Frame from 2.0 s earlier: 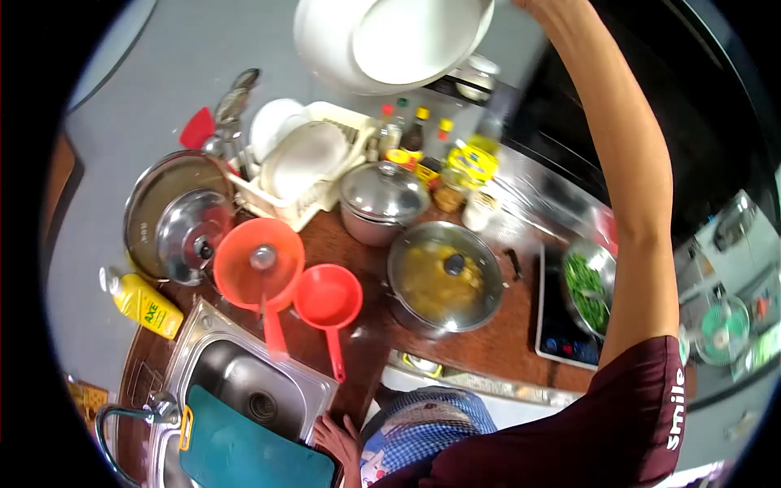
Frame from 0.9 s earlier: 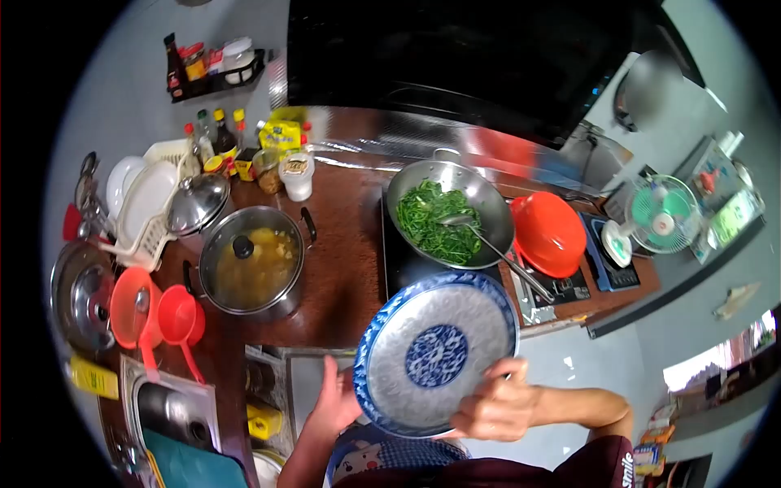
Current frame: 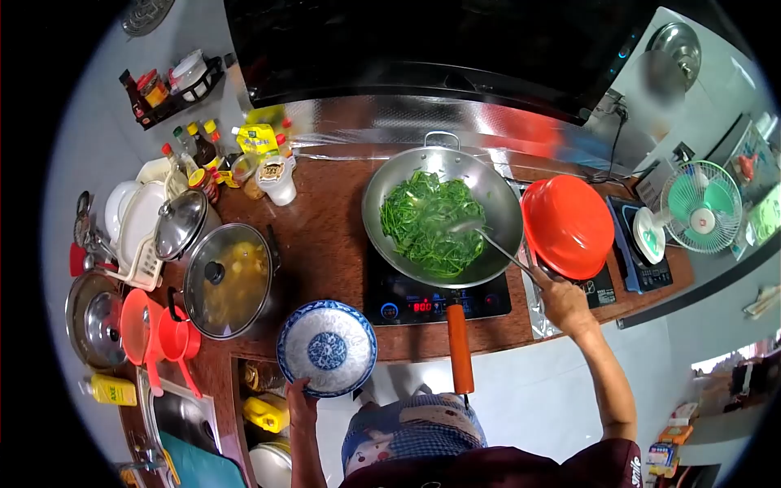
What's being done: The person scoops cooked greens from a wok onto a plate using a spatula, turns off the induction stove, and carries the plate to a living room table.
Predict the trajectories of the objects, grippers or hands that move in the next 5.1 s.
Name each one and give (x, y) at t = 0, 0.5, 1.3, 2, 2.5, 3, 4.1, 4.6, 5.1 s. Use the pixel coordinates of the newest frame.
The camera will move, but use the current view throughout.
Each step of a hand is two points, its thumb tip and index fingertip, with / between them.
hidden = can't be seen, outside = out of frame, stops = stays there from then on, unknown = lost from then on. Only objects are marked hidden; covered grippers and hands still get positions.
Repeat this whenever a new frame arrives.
blue and white patterned plate: (327, 349) (325, 340) (328, 339) (325, 333) stops
long metal spatula: (500, 250) (461, 237) (480, 252) (482, 237) (490, 250) (486, 254) (497, 259) stops
left hand: (303, 383)/(302, 364) (298, 363)/(299, 352) (297, 361)/(295, 352) (303, 364)/(297, 352) (291, 364)/(291, 361) (218, 360)/(220, 357) (169, 297)/(178, 310) (179, 295)/(181, 303) (188, 303)/(195, 307)
right hand: (548, 295)/(536, 268) (494, 288)/(487, 256) (510, 303)/(504, 270) (526, 280)/(514, 257) (517, 301)/(513, 269) (499, 299)/(501, 272) (351, 384)/(354, 362) (351, 374)/(378, 352) (341, 361)/(354, 352)

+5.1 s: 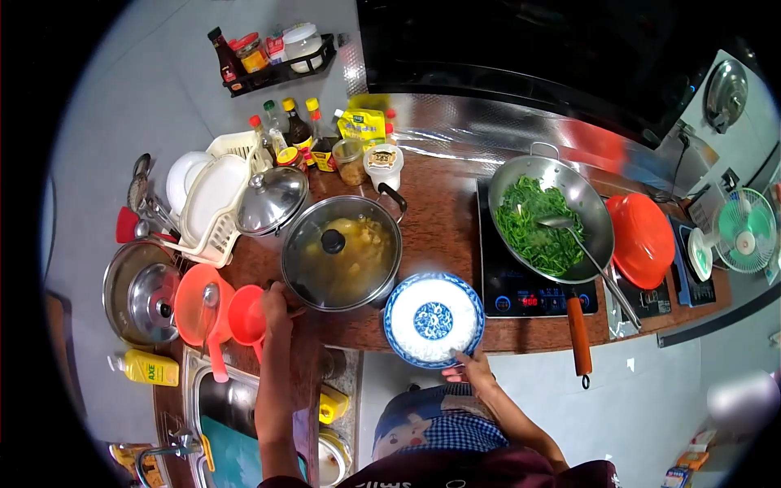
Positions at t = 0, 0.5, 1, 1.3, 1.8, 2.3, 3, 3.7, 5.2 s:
long metal spatula: (593, 260) (593, 260) (593, 260) (593, 260) (589, 259) (624, 227) (633, 228) (618, 204) (622, 192)
steel soup pot with black handles: (340, 255) (355, 223) (361, 208) stops
cooked leafy greens: (538, 226) (538, 226) (538, 226) (538, 226) (538, 226) (538, 226) (557, 224) (557, 218) (541, 220)
left hand: (281, 284)/(290, 289) (300, 245)/(311, 250) (302, 213)/(316, 229) (298, 255)/(307, 259) (442, 336)/(445, 332) (588, 305)/(591, 308) (585, 307)/(588, 311) stops
right hand: (455, 352)/(462, 344) (457, 354)/(462, 342) (458, 343)/(465, 337) (503, 378)/(498, 367) (604, 296)/(608, 275) (657, 254)/(651, 240) (672, 232)/(661, 218) (655, 196)/(650, 192) (633, 207)/(633, 200)

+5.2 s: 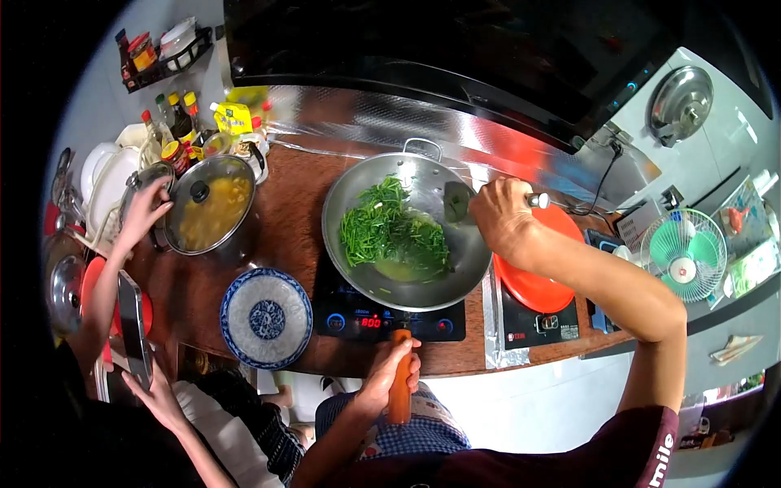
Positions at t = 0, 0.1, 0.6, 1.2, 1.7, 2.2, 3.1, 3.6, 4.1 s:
long metal spatula: (488, 201) (467, 190) (482, 209) (513, 242) (502, 227) (446, 248) (437, 209) (503, 270) (445, 249)
cooked leafy greens: (389, 228) (390, 228) (396, 246) (396, 244) (389, 238) (393, 237) (402, 234) (398, 224) (381, 210)
right hand: (493, 222)/(496, 212) (490, 210)/(485, 201) (508, 227)/(483, 208) (552, 230)/(541, 225) (550, 213)/(546, 217) (475, 233)/(476, 236) (471, 213)/(471, 215) (555, 269)/(551, 266) (465, 275)/(471, 265)

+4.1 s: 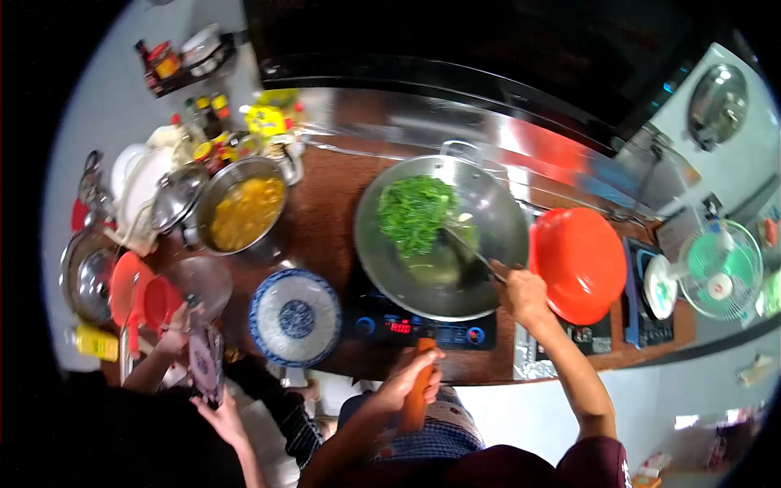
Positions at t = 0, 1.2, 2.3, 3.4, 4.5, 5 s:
blue and white patterned plate: (295, 318) (297, 321) (314, 312) (387, 265) (470, 286) (502, 315)
long metal spatula: (478, 256) (484, 275) (510, 272) (573, 260) (599, 295) (577, 341)
cooked leafy greens: (416, 213) (448, 238) (433, 237) (502, 193) (490, 306) (512, 342)
left hand: (433, 354)/(443, 357) (294, 355)/(283, 347) (307, 347)/(298, 327) (350, 294)/(342, 274) (412, 302)/(414, 284) (442, 319)/(441, 302)
right hand: (498, 285)/(504, 275) (508, 307)/(508, 288) (552, 322)/(549, 301) (615, 322)/(617, 292) (645, 346)/(634, 314) (629, 396)/(621, 372)

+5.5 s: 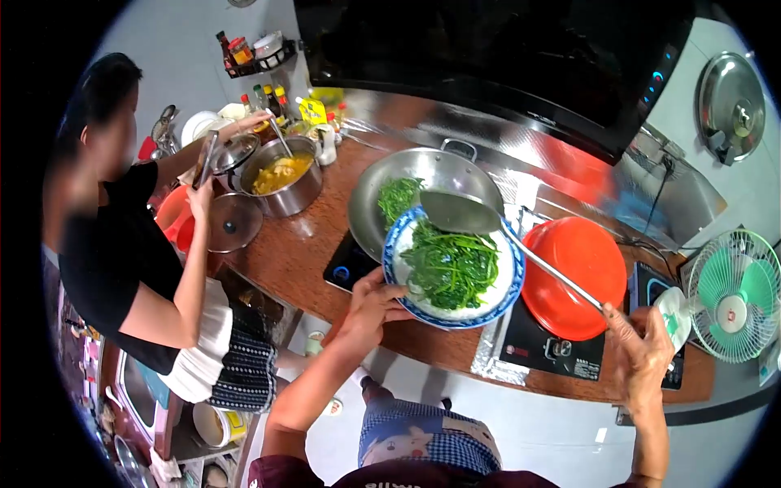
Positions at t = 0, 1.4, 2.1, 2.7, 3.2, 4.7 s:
blue and white patterned plate: (454, 265) (511, 323) (517, 350) (520, 339) stops
long metal spatula: (553, 272) (590, 369) (622, 356) (606, 332) (525, 225) (472, 206)
cooked leafy greens: (451, 265) (507, 321) (514, 348) (518, 338) stops
left hand: (403, 288)/(409, 270) (466, 340)/(475, 325) (479, 358)/(485, 346) (489, 342)/(487, 333) (393, 349)/(401, 356) (358, 301)/(377, 297)
right hand: (619, 331)/(612, 307) (636, 410)/(626, 385) (631, 410)/(642, 389) (616, 406)/(627, 384) (571, 240)/(564, 230) (496, 181)/(502, 174)

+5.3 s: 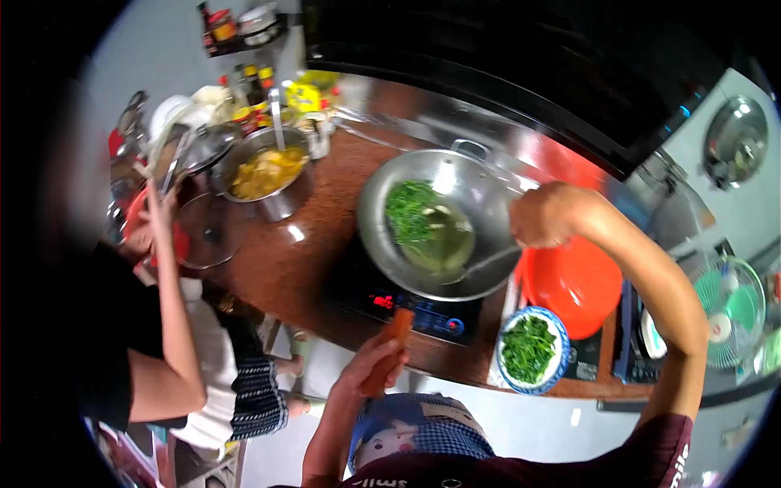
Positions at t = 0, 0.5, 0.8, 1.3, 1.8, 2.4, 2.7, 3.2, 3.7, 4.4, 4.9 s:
long metal spatula: (495, 256) (494, 248) (475, 233) (502, 220) (529, 270) (565, 287) (590, 304) (668, 332) (681, 423) (641, 404) (663, 410)
steel wok with orange handle: (439, 224) (440, 224) (440, 225) (445, 225) (493, 242) (469, 234) (479, 248) (573, 318) (613, 406) (607, 418) (613, 410)
left hand: (395, 343)/(407, 330) (396, 340)/(406, 334) (397, 339)/(407, 337) (370, 331)/(403, 329) (461, 357)/(425, 316) (411, 336)/(397, 333) (410, 357)/(393, 344) (457, 415)/(448, 401) (490, 463)/(483, 452) (480, 473)/(475, 459) (486, 475)/(483, 464)
right hand: (527, 235)/(535, 239) (534, 222)/(538, 228) (508, 216)/(505, 222) (549, 221)/(541, 227) (556, 290)/(549, 299) (589, 335)/(574, 326) (603, 368)/(590, 356) (671, 409)/(679, 391) (710, 420)/(710, 425) (661, 393)/(664, 389) (685, 397)/(687, 387)

